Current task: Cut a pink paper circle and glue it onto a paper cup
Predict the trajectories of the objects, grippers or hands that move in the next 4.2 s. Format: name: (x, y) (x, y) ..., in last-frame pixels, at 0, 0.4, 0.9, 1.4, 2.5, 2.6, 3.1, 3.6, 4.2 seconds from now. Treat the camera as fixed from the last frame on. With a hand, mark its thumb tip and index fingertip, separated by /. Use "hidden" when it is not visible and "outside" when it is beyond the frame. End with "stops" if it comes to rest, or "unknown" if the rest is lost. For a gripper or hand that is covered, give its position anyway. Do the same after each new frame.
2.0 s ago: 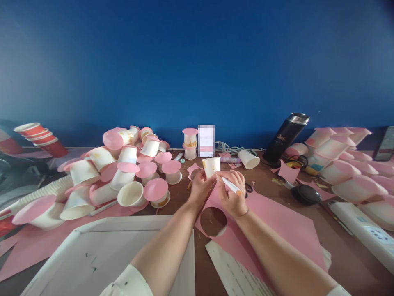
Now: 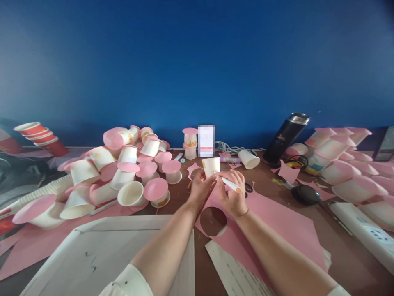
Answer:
left hand: (217, 174)/(213, 172) (212, 171)/(210, 170) (207, 168)/(210, 168) (211, 169)/(215, 170) (217, 176)/(211, 173) stops
right hand: (219, 179)/(217, 176) (222, 179)/(219, 173) (226, 177)/(223, 167) (221, 179)/(216, 168) (219, 180)/(215, 174) stops

